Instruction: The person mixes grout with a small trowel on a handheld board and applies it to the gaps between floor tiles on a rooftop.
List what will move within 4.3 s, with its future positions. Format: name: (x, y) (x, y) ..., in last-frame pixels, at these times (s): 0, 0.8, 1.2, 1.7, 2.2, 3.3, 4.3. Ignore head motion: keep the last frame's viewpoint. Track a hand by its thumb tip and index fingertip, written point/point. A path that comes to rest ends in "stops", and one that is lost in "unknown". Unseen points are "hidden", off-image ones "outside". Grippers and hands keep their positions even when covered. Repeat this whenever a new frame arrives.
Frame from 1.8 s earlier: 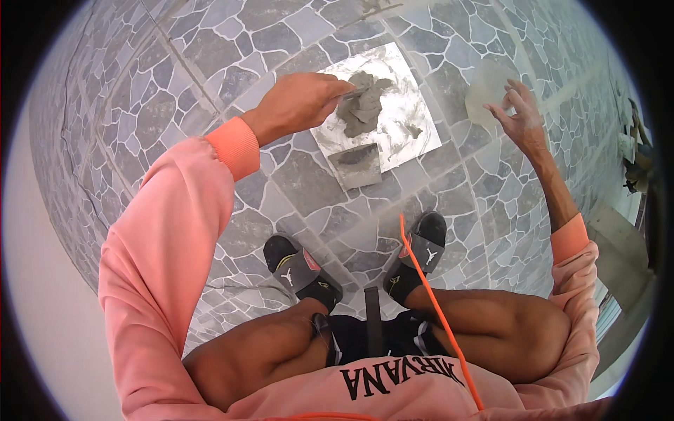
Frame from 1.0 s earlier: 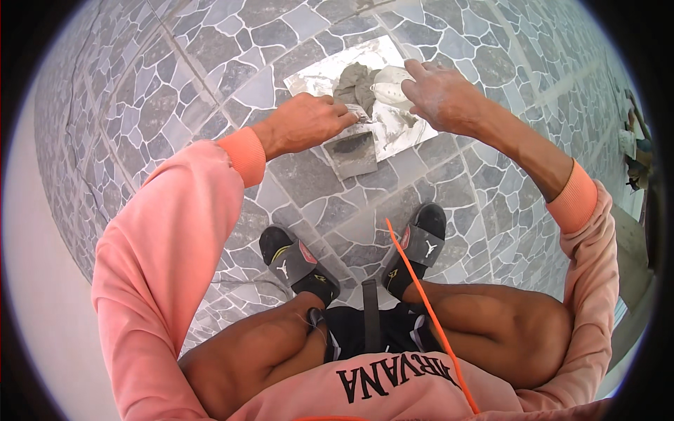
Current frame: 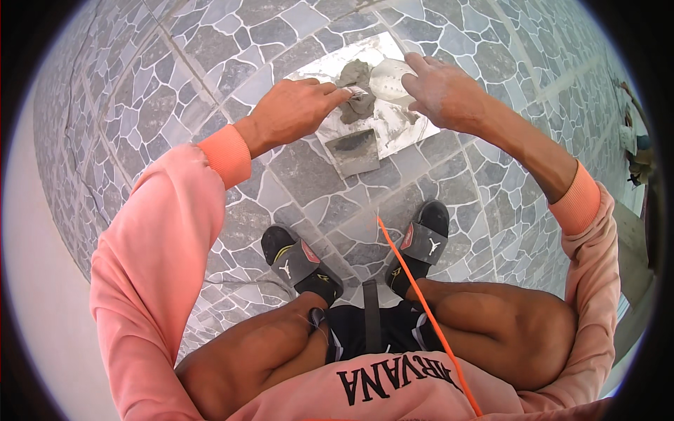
translucent plastic water bottle: (395, 82) (482, 72) (489, 68) (502, 71) (505, 76) (480, 69) (484, 77)
metal scraper with black grip: (353, 94) (363, 88) (377, 83) (355, 79) (357, 98) (328, 89) (369, 87)
left hand: (323, 105)/(346, 92) (341, 99)/(361, 90) (352, 94)/(370, 87) (330, 92)/(353, 83) (325, 105)/(346, 95) (327, 82)/(321, 65) (339, 100)/(362, 94)
right hand: (420, 102)/(422, 88) (479, 81)/(497, 77) (487, 75)/(504, 75) (499, 85)/(514, 88) (505, 92)/(515, 94) (486, 84)/(500, 86) (487, 94)/(502, 93)

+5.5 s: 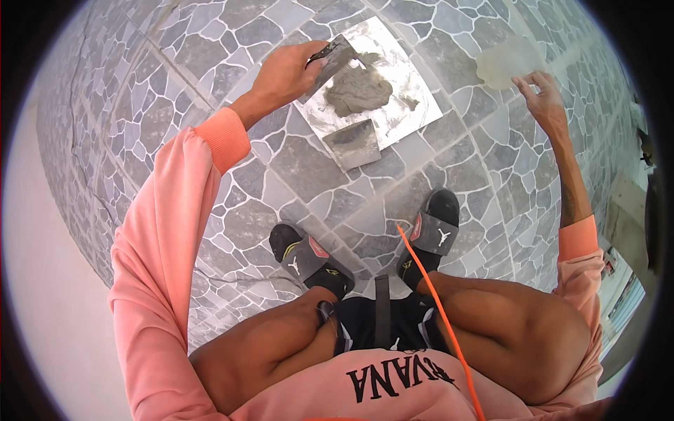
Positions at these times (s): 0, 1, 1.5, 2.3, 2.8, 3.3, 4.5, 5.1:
metal scraper with black grip: (330, 65) (386, 51) (419, 79) (424, 82) (404, 87) (351, 56) (392, 38) (358, 75)
grout-covered rectangular scraper: (353, 145) (353, 145) (353, 145) (353, 145) (353, 145) (353, 145) (304, 157) (290, 145)
left hand: (325, 64)/(329, 49) (339, 52)/(356, 41) (312, 72)/(315, 62) (352, 71)/(356, 60) (342, 123)/(333, 106) (343, 165)/(324, 135) (282, 179)/(275, 166) (275, 159)/(272, 148)
right hand: (517, 79)/(527, 80) (405, 54)/(407, 46) (431, 84)/(430, 84) (434, 89)/(434, 87) (411, 94)/(411, 91) (375, 72)/(383, 67) (406, 42)/(407, 43) (386, 83)/(391, 81)

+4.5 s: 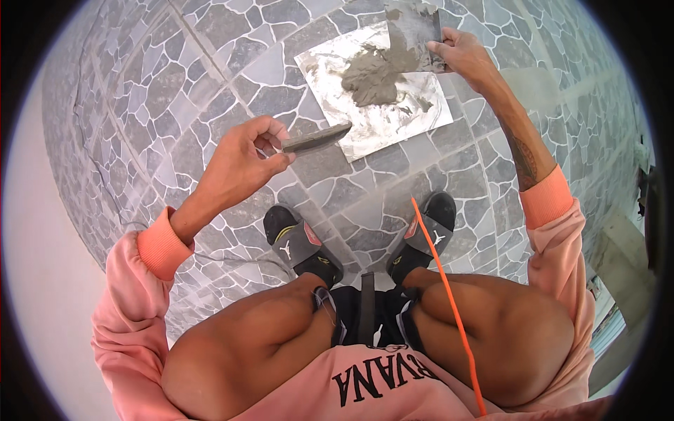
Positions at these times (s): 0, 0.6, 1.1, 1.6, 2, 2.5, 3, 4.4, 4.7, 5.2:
metal scraper with black grip: (415, 40) (376, 69) (367, 104) (363, 21) (334, 79) (371, 100) (447, 109) (370, 59) (371, 92) (425, 44)
grout-covered rectangular scraper: (316, 139) (301, 126) (294, 146) (283, 154) (282, 167) (295, 143) (296, 148) (292, 154) (294, 152) (285, 157)
left hand: (290, 158)/(284, 145) (284, 138)/(281, 127) (277, 153)/(272, 142) (264, 169)/(258, 158) (267, 178)/(260, 166) (277, 151)/(274, 139) (276, 156)/(273, 144) (273, 162)/(271, 149) (273, 160)/(270, 147) (267, 165)/(264, 154)
right hand: (428, 46)/(428, 47) (403, 81)/(408, 80) (396, 116)/(392, 108) (370, 12)/(359, 5) (356, 54)/(333, 61) (407, 112)/(401, 105) (456, 111)/(452, 113) (398, 56)/(394, 51) (405, 109)/(394, 103) (438, 36)/(438, 34)

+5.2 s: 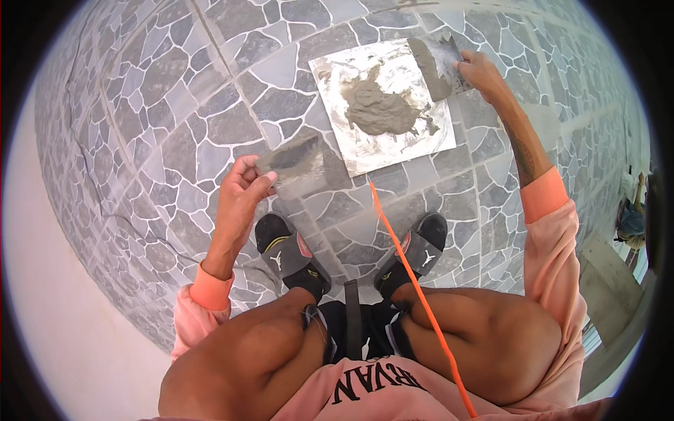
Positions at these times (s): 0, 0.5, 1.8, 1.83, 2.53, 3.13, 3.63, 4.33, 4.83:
metal scraper with black grip: (439, 66) (342, 77) (453, 136) (449, 135) (419, 106) (410, 108) (393, 135) (426, 108) (425, 59)
grout-covered rectangular scraper: (292, 166) (289, 170) (303, 162) (304, 162) (300, 161) (297, 160) (297, 161) (305, 160) (298, 166)
left hand: (271, 173)/(267, 160) (266, 180)/(263, 167) (278, 165)/(277, 151) (279, 164)/(278, 150) (275, 166)/(274, 150) (273, 165)/(272, 151) (273, 166)/(273, 151) (279, 165)/(277, 150) (272, 172)/(269, 155)
right hand: (455, 61)/(453, 59) (343, 61)/(322, 61) (466, 140)/(469, 146) (463, 140)/(467, 148) (424, 111)/(423, 116) (419, 107)/(415, 112) (400, 145)/(401, 150) (436, 109)/(439, 118) (432, 46)/(428, 38)

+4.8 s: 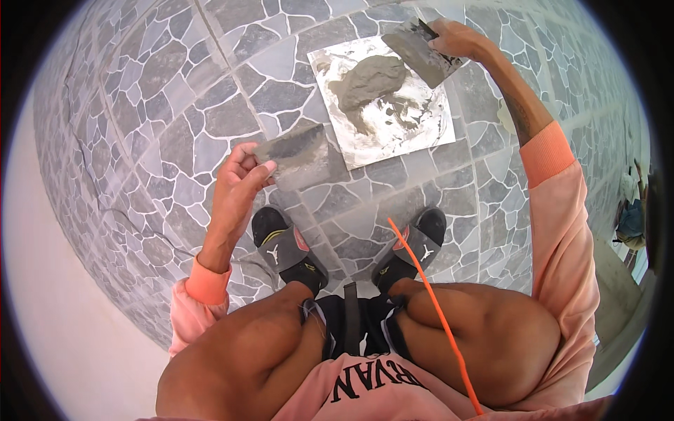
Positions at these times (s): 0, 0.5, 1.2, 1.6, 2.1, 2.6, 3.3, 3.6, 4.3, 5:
metal scraper with black grip: (424, 53) (394, 79) (330, 94) (385, 89) (331, 121) (393, 90) (380, 83) (380, 95) (384, 95) (403, 89)
grout-covered rectangular scraper: (295, 158) (287, 161) (276, 175) (286, 163) (279, 176) (285, 166) (289, 169) (299, 160) (311, 161) (316, 158)
left hand: (268, 164)/(265, 148) (265, 167)/(262, 155) (253, 181)/(250, 169) (264, 168)/(261, 154) (255, 184)/(252, 169) (261, 173)/(258, 158) (265, 175)/(261, 162) (274, 166)/(271, 152) (289, 161)/(286, 146) (292, 161)/(291, 145)
right hand: (431, 40)/(428, 32) (426, 64)/(406, 59) (333, 71)/(332, 73) (418, 89)/(409, 88) (318, 108)/(325, 106) (410, 68)/(401, 68) (409, 72)/(386, 66) (413, 110)/(404, 100) (415, 116)/(407, 106) (424, 87)/(423, 82)

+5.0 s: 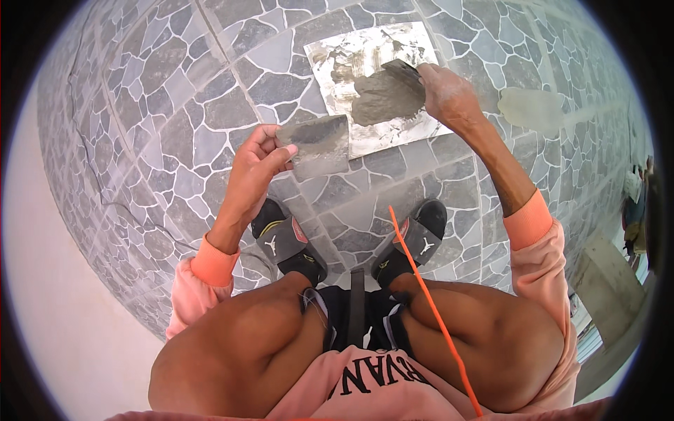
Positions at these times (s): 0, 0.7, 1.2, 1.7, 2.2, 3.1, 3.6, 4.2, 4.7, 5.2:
metal scraper with black grip: (403, 79) (450, 113) (413, 85) (414, 137) (418, 87) (401, 90) (419, 128) (366, 54) (375, 64) (384, 75)
grout-covered rectangular scraper: (314, 146) (306, 146) (311, 143) (307, 142) (304, 143) (296, 140) (299, 141) (287, 146) (267, 172) (293, 152)
left hand: (290, 149)/(289, 133) (281, 148)/(280, 134) (286, 143)/(284, 131) (282, 142)/(281, 128) (278, 145)/(277, 131) (269, 142)/(270, 126) (272, 143)/(272, 127) (261, 149)/(261, 134) (243, 178)/(241, 165) (267, 157)/(264, 140)
right hand: (424, 77)/(423, 72) (459, 114)/(459, 114) (427, 85)/(436, 87) (423, 142)/(423, 146) (429, 88)/(423, 90) (417, 114)/(411, 112) (433, 140)/(431, 141) (395, 36)/(381, 33) (305, 87)/(310, 83) (392, 53)/(384, 58)

